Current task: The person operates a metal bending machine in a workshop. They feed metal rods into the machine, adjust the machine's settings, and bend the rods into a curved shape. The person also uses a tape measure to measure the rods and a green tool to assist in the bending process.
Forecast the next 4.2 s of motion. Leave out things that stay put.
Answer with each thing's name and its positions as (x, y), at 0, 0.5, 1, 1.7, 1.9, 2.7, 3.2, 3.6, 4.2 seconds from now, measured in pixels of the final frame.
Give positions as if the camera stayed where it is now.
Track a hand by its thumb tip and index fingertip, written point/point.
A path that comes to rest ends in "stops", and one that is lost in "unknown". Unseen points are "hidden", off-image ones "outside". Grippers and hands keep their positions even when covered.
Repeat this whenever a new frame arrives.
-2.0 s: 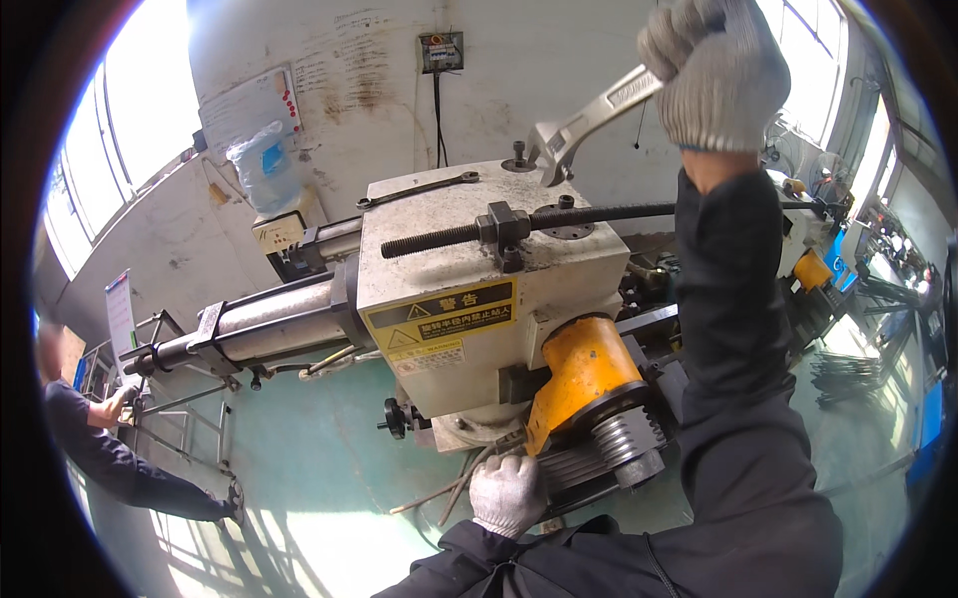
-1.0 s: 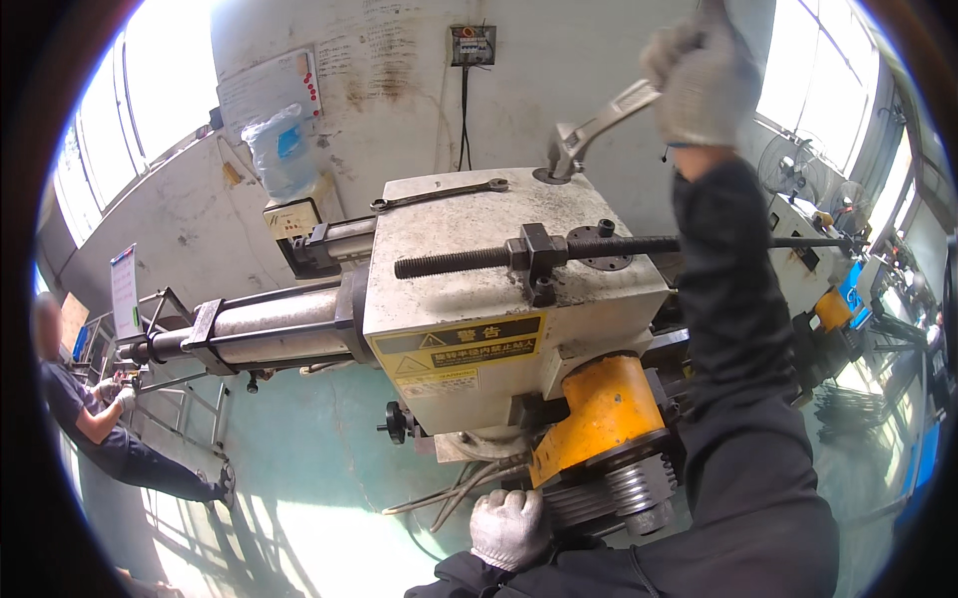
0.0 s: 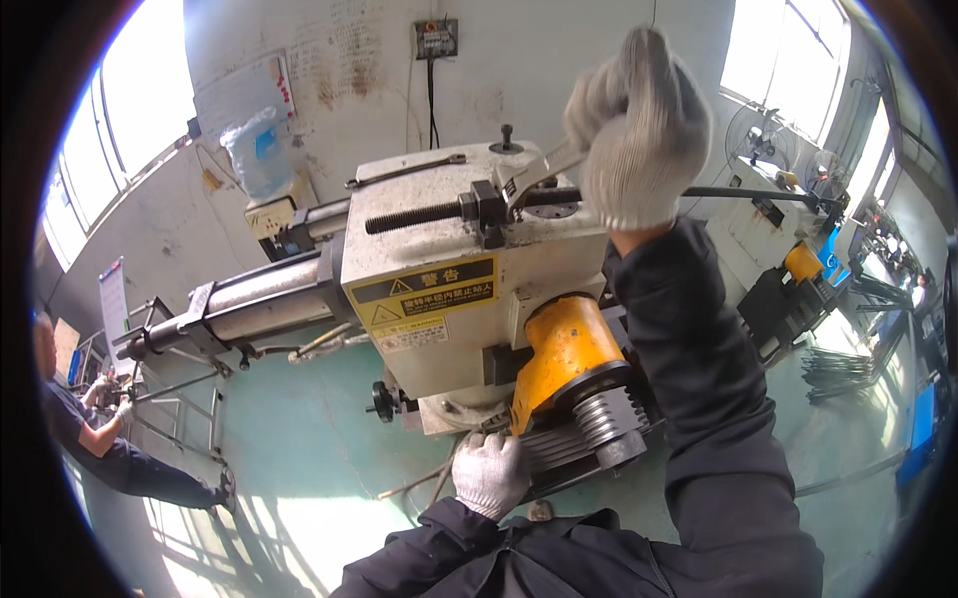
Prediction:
silver adjustable wrench: (560, 158) (536, 164) (382, 159) hidden hidden hidden hidden hidden hidden
silver tape measure: hidden hidden hidden (583, 538) (602, 552) (615, 508) (706, 453) (710, 446) (619, 502)
small black block: hidden hidden hidden (613, 538) (629, 545) (828, 348) hidden hidden hidden
left hand: (520, 460)/(513, 454) (518, 456)/(510, 452) (509, 453)/(505, 451) (592, 535)/(583, 509) (606, 550)/(604, 523) (622, 503)/(619, 503) (707, 448)/(707, 447) (709, 438)/(712, 440) (632, 490)/(628, 490)
right hand: (647, 65)/(613, 119) (507, 40)/(510, 58) (372, 157)/(391, 153) (598, 548)/(592, 533) (618, 561)/(617, 551) (838, 336)/(833, 333) (826, 312)/(823, 310) (820, 311)/(817, 311) (815, 318)/(806, 316)

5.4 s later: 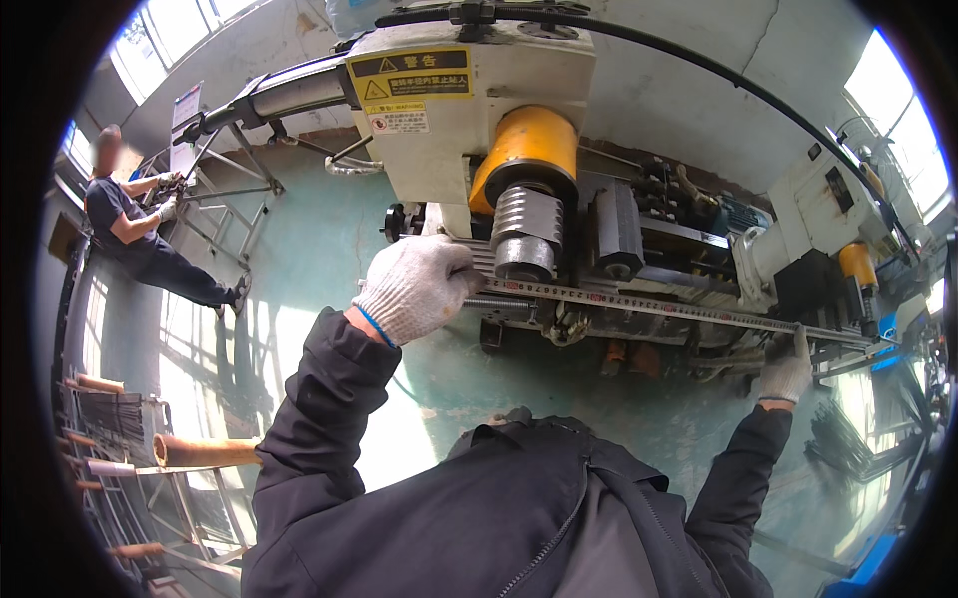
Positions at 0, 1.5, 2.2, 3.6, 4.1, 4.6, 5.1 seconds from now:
silver tape measure: (455, 275) (452, 275) (454, 273) (415, 282) (417, 283) (416, 282) (428, 287)
left hand: (475, 274)/(466, 272) (473, 282)/(462, 275) (473, 277)/(464, 276) (429, 278)/(428, 282) (437, 281)/(432, 285) (433, 284)/(434, 276) (446, 291)/(440, 285)
right hand: (804, 331)/(795, 326) (803, 327)/(796, 323) (799, 329)/(792, 324) (831, 334)/(824, 330) stops

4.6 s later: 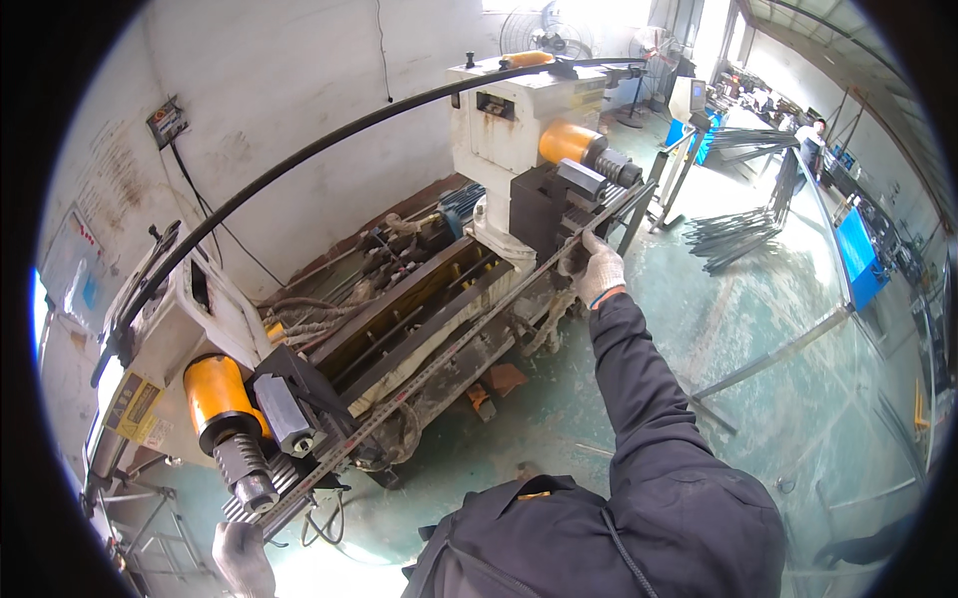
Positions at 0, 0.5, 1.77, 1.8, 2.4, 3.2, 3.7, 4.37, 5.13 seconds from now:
silver tape measure: (244, 538) (265, 531) hidden hidden hidden hidden hidden hidden hidden
small black block: (575, 260) hidden (618, 247) (618, 245) hidden hidden hidden hidden hidden
left hand: (252, 532)/(250, 525) (256, 534)/(251, 533) (247, 563)/(238, 553) (245, 562)/(237, 552) (245, 571)/(240, 559) (252, 564)/(253, 566) (255, 573)/(251, 567) (249, 571)/(245, 562) (251, 560)/(244, 555)
right hand: (583, 239)/(574, 234) (597, 228)/(588, 224) (629, 226)/(625, 228) (631, 224)/(627, 226) (612, 209)/(618, 211) (610, 212)/(619, 215) (611, 212)/(616, 215) (637, 185)/(638, 184) (637, 183)/(634, 183)

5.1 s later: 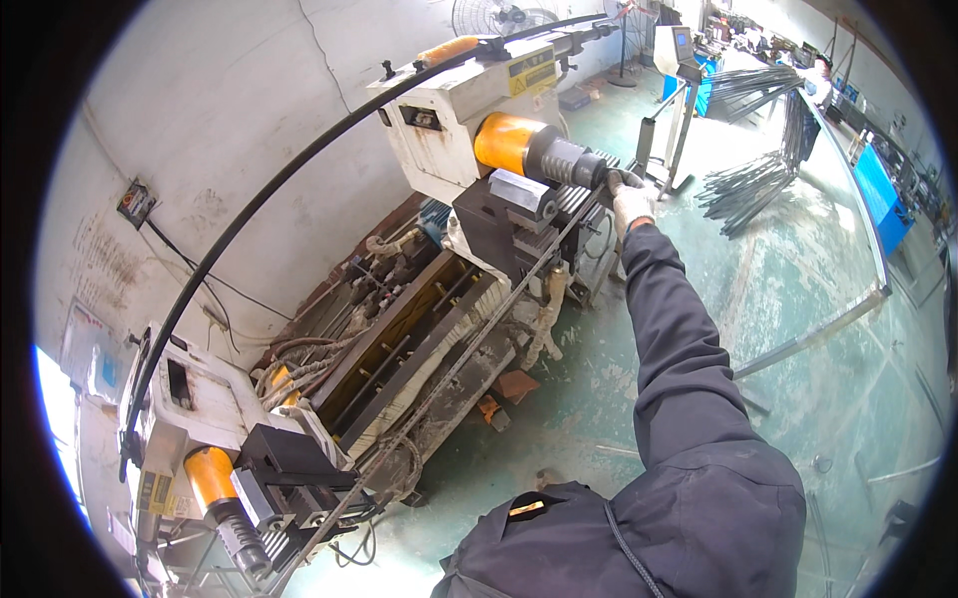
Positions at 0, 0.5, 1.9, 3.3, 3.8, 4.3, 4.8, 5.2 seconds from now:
silver tape measure: hidden hidden (258, 579) (259, 548) (253, 559) stops
small black block: hidden hidden hidden (480, 519) (475, 501) (480, 497) (485, 493) (480, 499)
left hand: outside/(265, 597) (264, 586)/(262, 586) (265, 573)/(259, 570) (264, 538)/(253, 531) outside (483, 585)/(474, 575) (482, 562)/(485, 564) (461, 583)/(460, 580)
right hand: (611, 170)/(608, 169) (619, 172)/(624, 173) (618, 136)/(612, 147) (460, 499)/(463, 499) (453, 485)/(456, 484) (450, 473)/(457, 468) (463, 482)/(471, 481) (463, 490)/(469, 489)

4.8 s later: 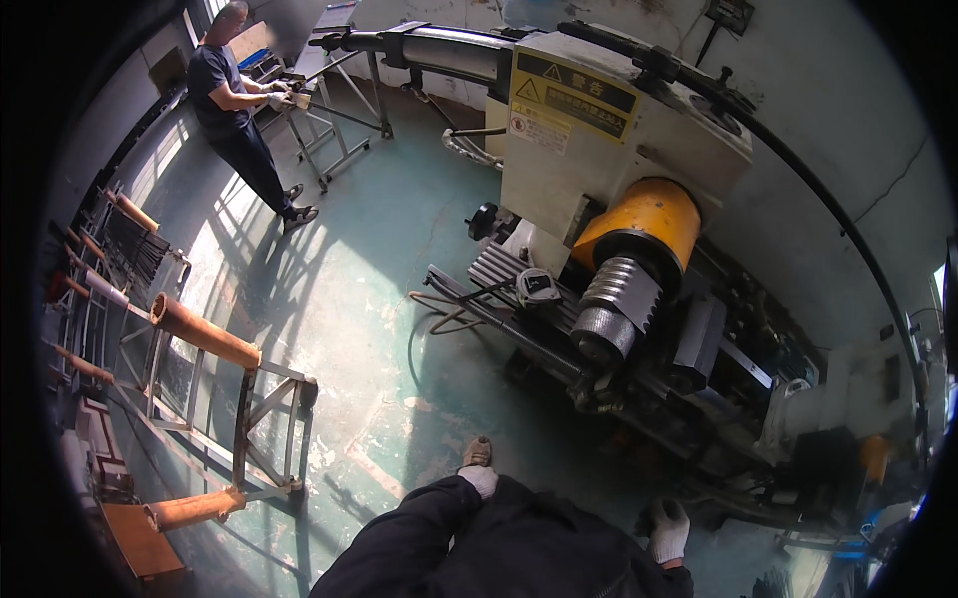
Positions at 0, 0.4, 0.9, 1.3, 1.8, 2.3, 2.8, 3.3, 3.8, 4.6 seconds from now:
small black block: (647, 522) (639, 519) (632, 510) (598, 468) (636, 476) hidden hidden hidden hidden (621, 475)
black smartphone: hidden hidden (460, 462) (520, 426) (604, 459) (632, 444) (644, 443) (651, 448) (646, 451) (436, 487)
left hand: (495, 484)/(487, 483) (478, 479)/(476, 473) (438, 447)/(439, 443) (472, 414)/(486, 419) (557, 417)/(594, 454) (618, 412)/(646, 432) (635, 415)/(657, 429) (633, 417)/(661, 435) (623, 414)/(656, 442) (436, 488)/(426, 481)
right hand: (656, 501)/(653, 505) (647, 503)/(643, 505) (642, 492)/(637, 492) (612, 460)/(602, 450) (661, 435)/(645, 426) (627, 478)/(672, 433) (620, 477)/(681, 433) (678, 446)/(683, 436) (676, 463)/(674, 445) (632, 463)/(626, 454)

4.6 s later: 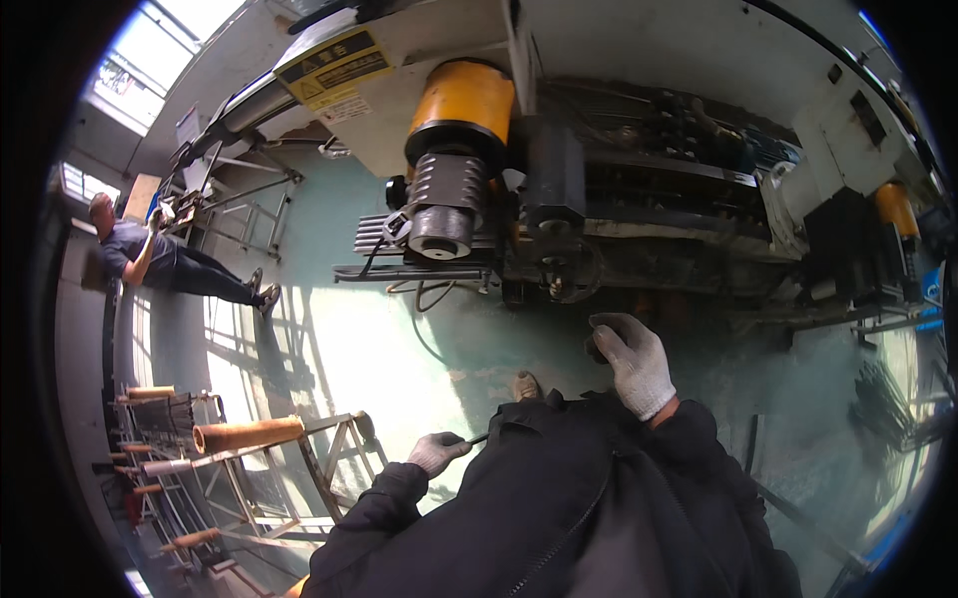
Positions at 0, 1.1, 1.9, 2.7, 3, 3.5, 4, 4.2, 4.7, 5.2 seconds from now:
left hand: (470, 443)/(464, 441) (521, 506)/(524, 506) (597, 567)/(603, 557) outside outside outside outside outside outside outside
right hand: (600, 331)/(595, 324) (603, 377)/(608, 372) (543, 435)/(547, 428) (408, 488)/(412, 478) (379, 503)/(383, 494) (362, 553)/(367, 546) (340, 579)/(344, 575) (331, 585)/(334, 581) outside outside

